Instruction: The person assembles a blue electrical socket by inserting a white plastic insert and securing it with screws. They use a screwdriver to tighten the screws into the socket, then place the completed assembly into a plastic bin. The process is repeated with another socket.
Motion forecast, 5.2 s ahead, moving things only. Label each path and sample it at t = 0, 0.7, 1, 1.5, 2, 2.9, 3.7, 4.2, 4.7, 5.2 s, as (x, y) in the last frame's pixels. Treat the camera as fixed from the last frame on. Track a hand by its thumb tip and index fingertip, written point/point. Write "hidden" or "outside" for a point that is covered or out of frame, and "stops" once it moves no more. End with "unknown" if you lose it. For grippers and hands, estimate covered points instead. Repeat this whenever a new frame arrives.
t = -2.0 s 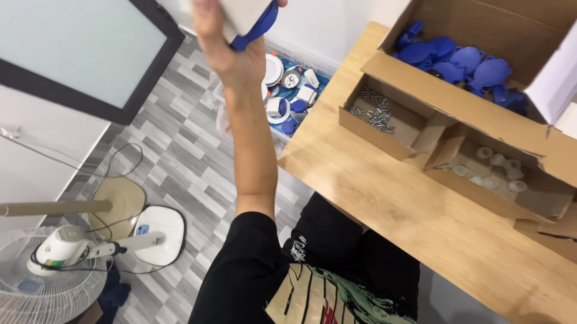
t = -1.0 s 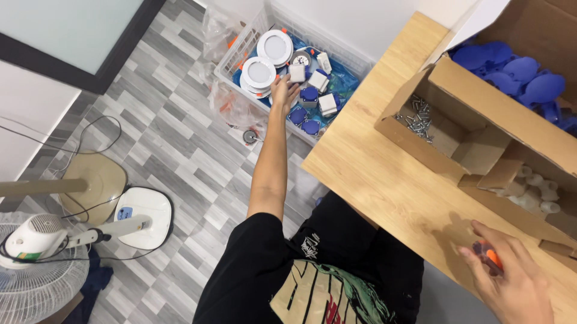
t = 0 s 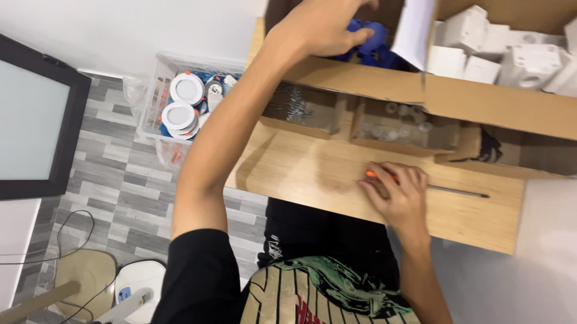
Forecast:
blue socket with black terminal core: hidden hidden (372, 25) (337, 182) (349, 198) (374, 201) (377, 193) stops
black rubber gasket: hidden hidden hidden hidden hidden (484, 193) (377, 217) (379, 208) (375, 200) (373, 199)
left hand: (367, 34)/(370, 13) (384, 61)/(390, 41) (362, 42)/(382, 21) (330, 197)/(323, 167) (347, 208)/(357, 189) (377, 218)/(373, 190) (370, 224)/(372, 228) (368, 212)/(373, 217) (364, 202)/(367, 207) (362, 202)/(367, 204)
right hand: (360, 181)/(370, 168) (360, 182)/(371, 173) (400, 170)/(410, 163) (485, 138)/(496, 141) (472, 136)/(489, 151) (535, 211)/(529, 203) (393, 219)/(386, 219) (391, 214)/(388, 217) (387, 203)/(385, 208) (384, 201)/(381, 205)

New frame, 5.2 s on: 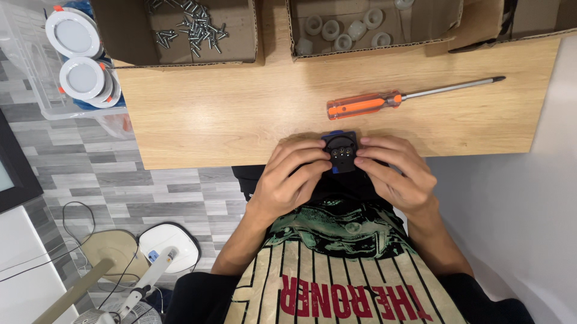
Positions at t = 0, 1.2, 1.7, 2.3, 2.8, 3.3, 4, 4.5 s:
blue socket with black terminal core: (340, 150) (342, 148) (341, 150) (338, 151) (359, 165) (366, 158) (326, 164) (310, 173)
black rubber gasket: (341, 153) (342, 151) (340, 153) (338, 153) (358, 165) (365, 159) (324, 163) (311, 171)
left hand: (327, 162)/(334, 164) (326, 161)/(330, 164) (346, 169)/(319, 160) (346, 166)/(319, 163) (360, 176)/(345, 167) (348, 154)/(347, 144) (340, 177)/(335, 136) (321, 188)/(313, 134)
right hand: (357, 151)/(352, 160) (362, 153)/(352, 162) (356, 157)/(352, 163) (370, 149)/(365, 138) (374, 148)/(368, 145) (384, 151)/(380, 148) outside outside

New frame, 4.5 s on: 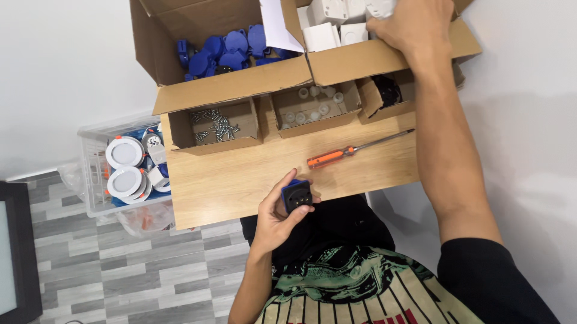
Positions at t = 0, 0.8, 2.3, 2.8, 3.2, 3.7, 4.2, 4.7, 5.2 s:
blue socket with black terminal core: (298, 196) (276, 185) (318, 190) (317, 189) (317, 190) (316, 190) (318, 189) (310, 192) (296, 194)
black rubber gasket: (298, 196) (278, 185) hidden hidden hidden hidden hidden hidden hidden
white socket housing box: (380, 9) (337, 166) (325, 178) (324, 177) (322, 177) (321, 177) (322, 179) (315, 185) (300, 187)
left hand: (307, 208)/(295, 171) (266, 198)/(268, 169) (326, 201)/(320, 176) (323, 200)/(320, 176) (329, 204)/(322, 178) (326, 199)/(323, 180) (330, 208)/(321, 179) (317, 203)/(314, 185) (303, 212)/(297, 188)
right hand: (376, 18)/(401, 7) (339, 188)/(348, 146) (322, 201)/(317, 170) (321, 200)/(315, 170) (323, 203)/(316, 171) (321, 202)/(315, 171) (341, 217)/(320, 163) (288, 103)/(303, 106) (285, 107)/(295, 101)

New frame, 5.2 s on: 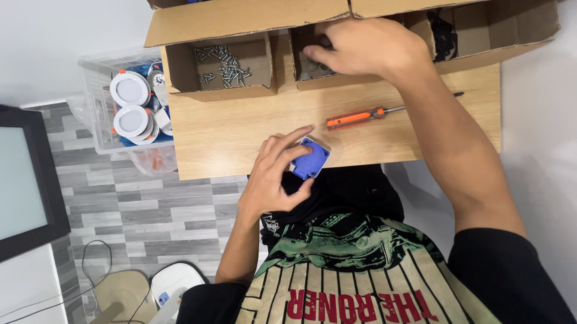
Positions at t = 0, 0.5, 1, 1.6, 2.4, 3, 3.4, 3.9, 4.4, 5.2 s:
blue socket with black terminal core: (309, 158) (305, 151) (310, 151) (315, 148) (317, 152) (325, 162) (332, 168) (319, 167) (329, 174) (324, 179)
white socket housing box: (315, 151) (305, 145) (311, 144) (316, 142) (320, 144) (327, 146) (335, 150) (325, 150) (334, 153) (330, 157)
small white threaded insert: hidden (343, 76) (374, 127) (355, 142) (346, 153) (349, 158) (356, 162) (348, 163) (355, 165) (350, 171)
left hand: (314, 179)/(311, 152) (317, 172)/(302, 145) (335, 173)/(306, 152) (332, 160)/(325, 141) (335, 165)/(309, 131) (342, 172)/(313, 142) (350, 178)/(313, 148) (340, 179)/(298, 144) (345, 184)/(309, 156) (338, 192)/(298, 162)
right hand: (308, 49)/(321, 41) (335, 87)/(335, 71) (368, 130)/(372, 119) (350, 147)/(351, 135) (345, 157)/(346, 148) (347, 160)/(349, 151) (359, 153)/(354, 165) (351, 176)/(344, 158) (355, 164)/(352, 165) (350, 182)/(352, 166)

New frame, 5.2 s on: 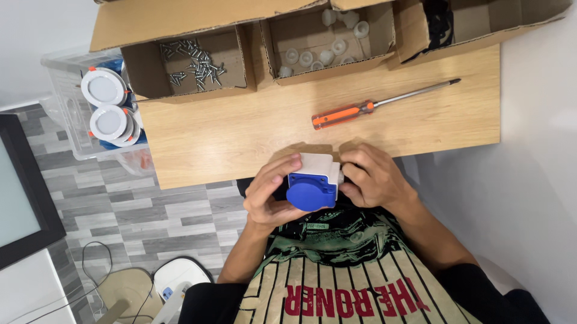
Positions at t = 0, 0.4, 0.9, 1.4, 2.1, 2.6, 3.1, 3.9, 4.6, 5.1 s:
orange-handled screwdriver: (382, 102) (382, 102) (382, 108) (444, 114) (249, 67) (266, 62) (361, 112) (389, 145) (395, 141) (442, 144)
blue socket with black terminal core: (311, 192) (320, 194) (305, 179) (308, 172) (306, 159) (307, 157) (311, 161) stops
white socket housing box: (316, 167) (319, 166) (305, 162) (302, 165) (298, 158) (298, 158) (306, 161) stops
small silver screw: hidden hidden hidden hidden hidden (175, 58) (215, 94) (251, 152) (271, 159) (304, 156)
left hand: (328, 202)/(281, 176) (327, 200)/(289, 189) (331, 189)/(287, 159) (332, 189)/(298, 155) (327, 166)/(299, 138) (328, 165)/(301, 135) (275, 162)/(249, 140) (253, 151)/(251, 144) (271, 160)/(272, 161) (309, 184)/(280, 144)
right hand: (341, 189)/(342, 170) (352, 173)/(346, 173) (338, 123)/(337, 110) (497, 126)/(512, 126) (253, 81)/(264, 74) (266, 82)/(289, 73) (379, 132)/(442, 133) (433, 164)/(486, 149) (434, 154)/(484, 135) (505, 153)/(550, 129)

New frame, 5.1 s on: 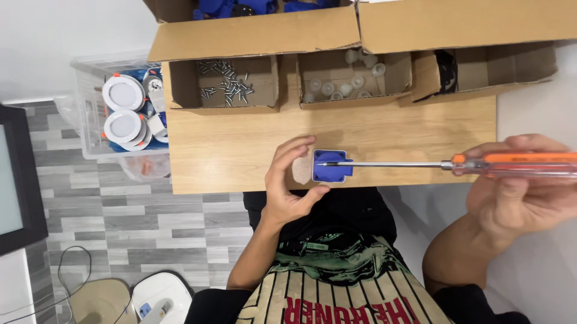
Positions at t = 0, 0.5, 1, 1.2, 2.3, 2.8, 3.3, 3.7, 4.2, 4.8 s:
orange-handled screwdriver: (451, 165) (457, 157) (452, 150) (429, 151) (400, 148) (399, 146) (397, 153) (391, 159) stops
small silver screw: (322, 164) (342, 153) (347, 152) (350, 152) (355, 149) stops
left hand: (328, 187)/(306, 147) (351, 187)/(331, 157) (351, 182)/(333, 158) stops
right hand: (511, 173)/(551, 153) (521, 172)/(525, 144) (482, 163)/(511, 127) (434, 171)/(488, 106) (361, 163)/(428, 114) (411, 155)/(444, 118) (377, 177)/(413, 125) (392, 180)/(401, 148) (378, 171)/(398, 138) (360, 169)/(400, 129)

